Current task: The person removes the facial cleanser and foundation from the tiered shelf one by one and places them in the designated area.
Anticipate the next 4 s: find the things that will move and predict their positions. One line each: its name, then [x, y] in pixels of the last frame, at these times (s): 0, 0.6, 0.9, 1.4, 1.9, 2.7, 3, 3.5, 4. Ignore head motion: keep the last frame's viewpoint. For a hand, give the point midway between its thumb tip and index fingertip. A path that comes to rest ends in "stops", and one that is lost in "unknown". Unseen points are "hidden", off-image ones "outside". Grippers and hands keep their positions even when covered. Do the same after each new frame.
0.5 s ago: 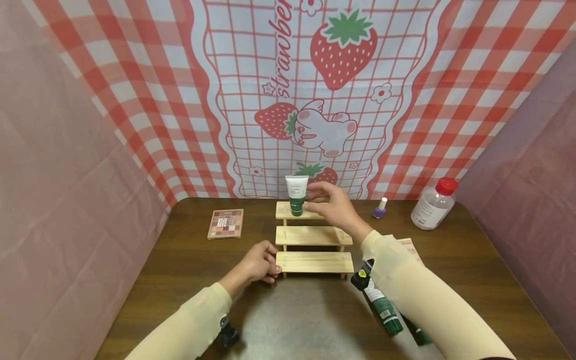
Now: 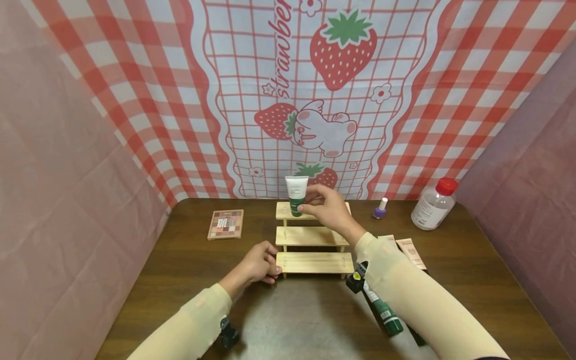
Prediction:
white and green facial cleanser tube: [296, 195] [296, 195] [296, 195] [297, 196] [313, 196] [400, 245] [420, 262] [433, 292] [439, 307]
right hand: [300, 200] [298, 199] [298, 199] [299, 201] [315, 205] [404, 246] [425, 264] [441, 291] [448, 306]

